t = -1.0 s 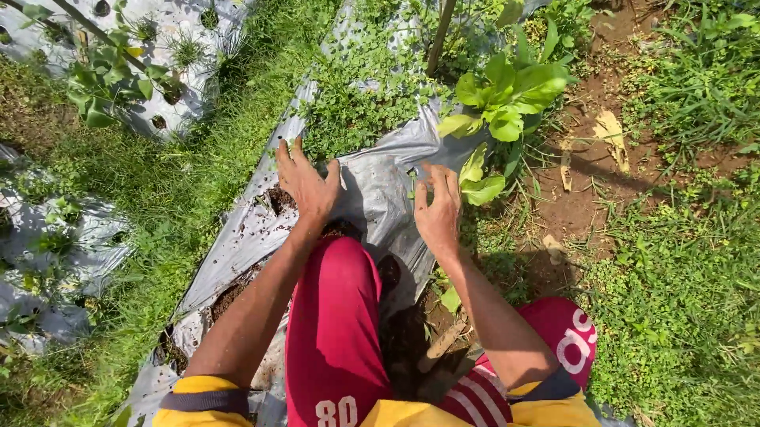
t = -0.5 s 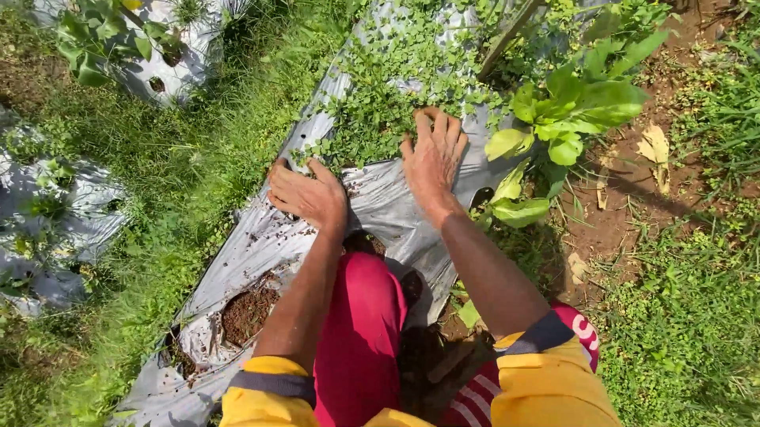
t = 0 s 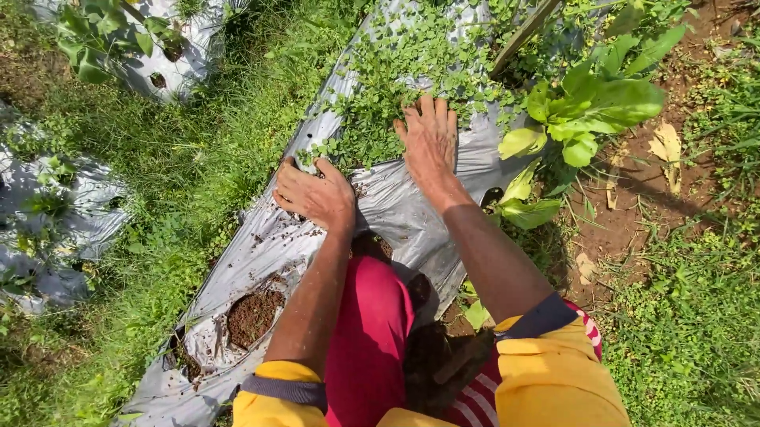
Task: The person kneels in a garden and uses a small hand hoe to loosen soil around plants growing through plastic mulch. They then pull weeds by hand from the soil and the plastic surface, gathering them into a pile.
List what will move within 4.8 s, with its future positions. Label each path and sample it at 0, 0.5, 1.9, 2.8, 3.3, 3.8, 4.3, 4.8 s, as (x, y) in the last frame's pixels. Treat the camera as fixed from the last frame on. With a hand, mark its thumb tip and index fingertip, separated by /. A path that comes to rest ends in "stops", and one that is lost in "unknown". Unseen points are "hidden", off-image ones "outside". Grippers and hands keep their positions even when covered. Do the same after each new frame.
clump of small-leaved green weeds: (365, 142) (365, 142) (363, 136) (363, 141) (342, 154) (358, 139) (347, 134) (336, 127)
left hand: (315, 158)/(290, 164) (315, 158)/(291, 160) (310, 158)/(279, 156) (315, 130)/(318, 130) (274, 117)/(281, 114) (258, 106)/(274, 100) (269, 101)/(284, 91) (285, 107)/(297, 94)
right hand: (397, 120)/(406, 119) (410, 119)/(403, 101) (390, 117)/(380, 116) (403, 123)/(396, 117) (362, 163)/(343, 152) (367, 135)/(367, 128) (354, 139)/(351, 126) (349, 129)/(353, 134)

